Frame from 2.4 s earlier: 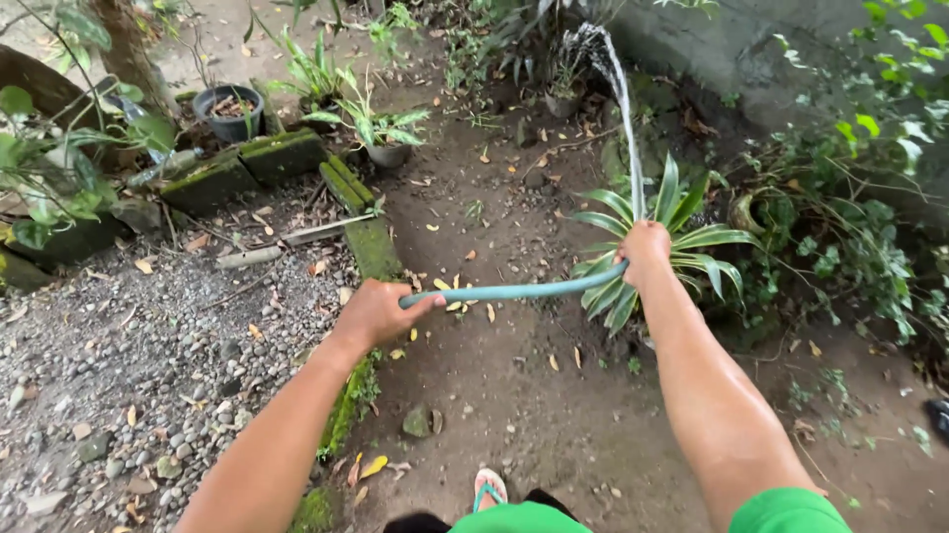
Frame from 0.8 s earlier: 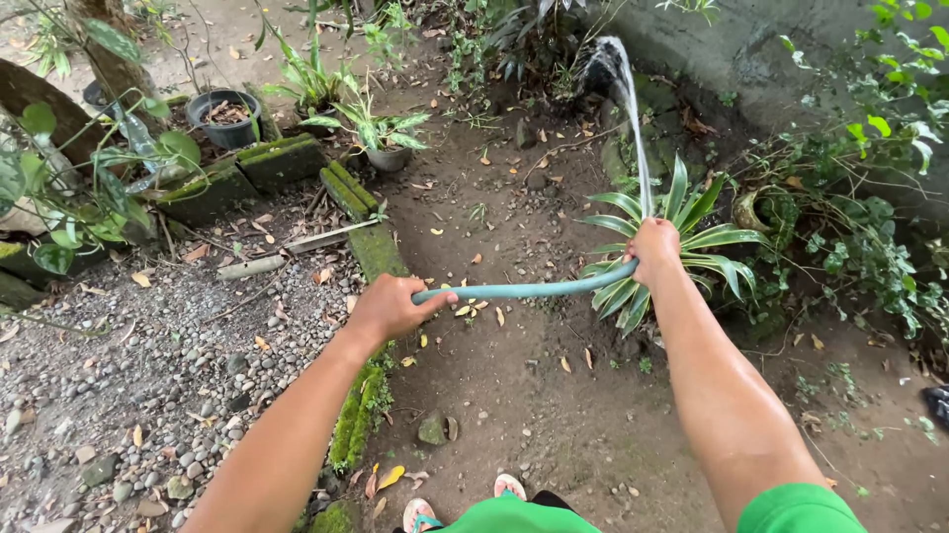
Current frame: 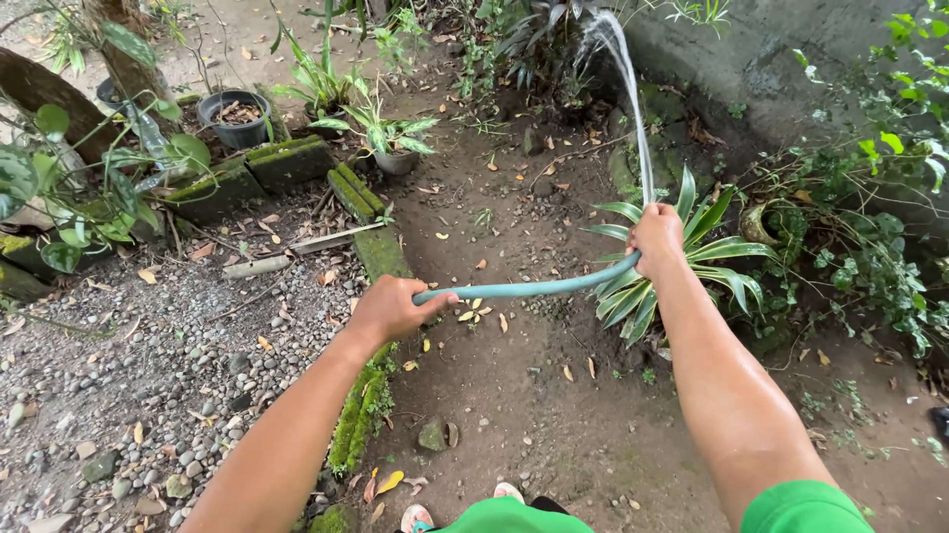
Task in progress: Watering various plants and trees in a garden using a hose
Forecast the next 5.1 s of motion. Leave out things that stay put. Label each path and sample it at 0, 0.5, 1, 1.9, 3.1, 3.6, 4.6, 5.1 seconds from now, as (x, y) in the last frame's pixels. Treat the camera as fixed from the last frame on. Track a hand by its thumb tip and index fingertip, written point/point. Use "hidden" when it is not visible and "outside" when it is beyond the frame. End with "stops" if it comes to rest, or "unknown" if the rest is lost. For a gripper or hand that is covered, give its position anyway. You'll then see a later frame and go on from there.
teal garden hose: (531, 289) (532, 290) (527, 290) (525, 286) (527, 292) (479, 306) (468, 316) (465, 318)
left hand: (455, 299)/(416, 322) (457, 297)/(416, 322) (450, 300)/(413, 325) (447, 296)/(410, 323) (450, 306)/(415, 332) (397, 334)/(360, 357) (388, 347)/(355, 383) (384, 352)/(352, 388)
right hand: (653, 208)/(646, 208) (657, 221)/(649, 222) (646, 206)/(638, 206) (644, 200)/(636, 200) (642, 200)/(634, 200) (551, 222)/(547, 229) (539, 219)/(537, 226) (536, 222)/(533, 228)

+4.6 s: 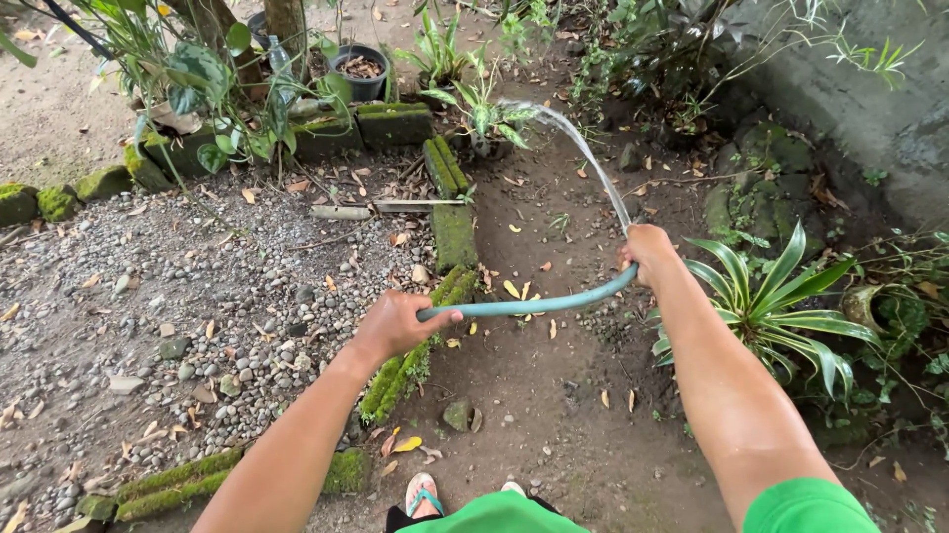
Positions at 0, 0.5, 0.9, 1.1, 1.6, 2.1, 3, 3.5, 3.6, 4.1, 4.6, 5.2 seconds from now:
teal garden hose: (535, 306) (532, 308) (517, 284) (483, 200) (227, 5) outside outside outside outside outside outside outside
left hand: (459, 312)/(420, 335) (454, 315)/(417, 339) (429, 298)/(393, 314) (372, 227)/(337, 248) (32, 93)/(7, 147) outside outside outside outside outside outside outside
right hand: (630, 232)/(624, 238) (625, 234)/(621, 239) (609, 194)/(604, 199) (583, 59)/(579, 69) outside outside outside outside outside outside outside outside

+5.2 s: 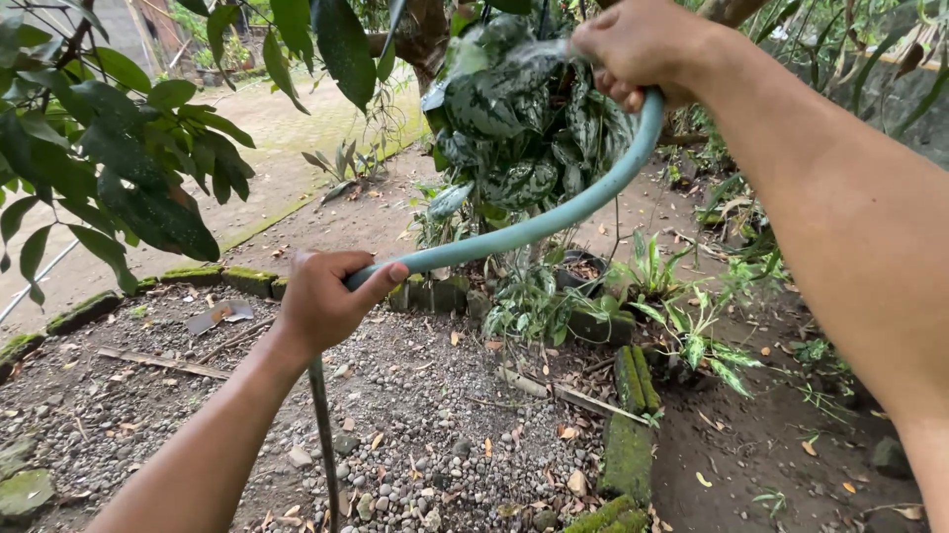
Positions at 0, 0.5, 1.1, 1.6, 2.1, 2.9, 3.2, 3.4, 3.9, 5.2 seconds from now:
teal garden hose: (526, 231) (558, 233) (563, 241) (567, 242) (598, 273) (663, 261) (757, 297) (786, 299) (756, 275) (760, 270)
left hand: (403, 272)/(371, 305) (439, 272)/(398, 304) (444, 280)/(409, 312) (452, 285)/(419, 316) (483, 313)/(458, 341) (541, 312)/(499, 335) (617, 330)/(574, 348) (634, 330)/(585, 347) (628, 293)/(570, 299) (644, 278)/(580, 294)
right hand: (581, 50)/(566, 56) (663, 82)/(665, 108) (656, 40)/(641, 63) (671, 48)/(651, 57) (660, 79)/(641, 94) (815, 82)/(803, 101) outside outside outside outside

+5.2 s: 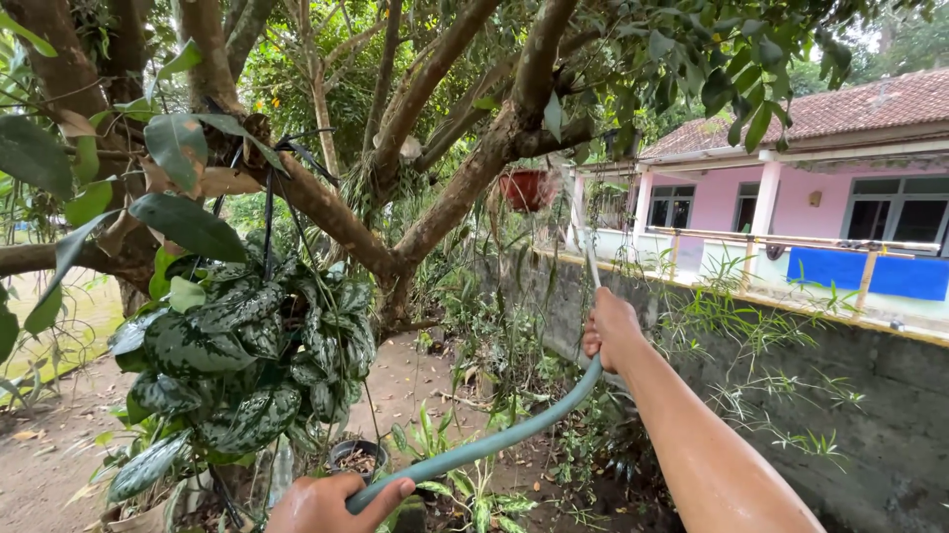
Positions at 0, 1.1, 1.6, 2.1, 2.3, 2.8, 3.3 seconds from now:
teal garden hose: (497, 441) (496, 444) (501, 445) (501, 451) (499, 453) (501, 459) (514, 464)
left hand: (408, 480)/(345, 523) (408, 476)/(344, 517) (410, 478)/(347, 521) (412, 485)/(349, 525) (409, 487)/(344, 532) (410, 495)/outside (427, 502)/outside
right hand: (595, 300)/(591, 315) (596, 302)/(594, 316) (599, 304)/(597, 316) (601, 307)/(599, 321) (595, 309)/(596, 323) (598, 306)/(596, 324) (615, 313)/(611, 329)

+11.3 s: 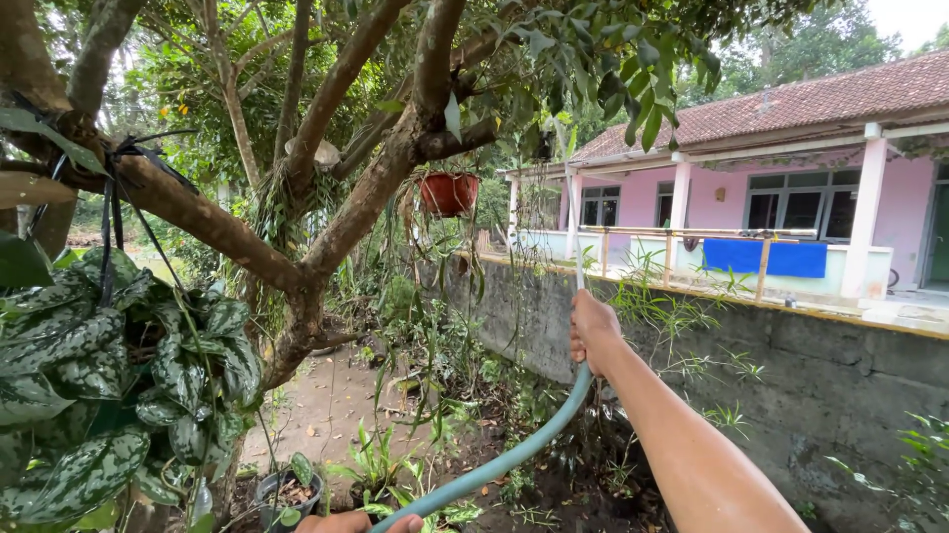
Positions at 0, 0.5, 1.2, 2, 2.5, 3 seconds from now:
teal garden hose: (501, 465) (501, 465) (482, 490) outside outside outside
right hand: (576, 299)/(580, 317) (577, 299)/(580, 318) (555, 318)/(563, 332) (237, 397)/(250, 418) (151, 416)/(165, 448) (244, 454)/(246, 485)

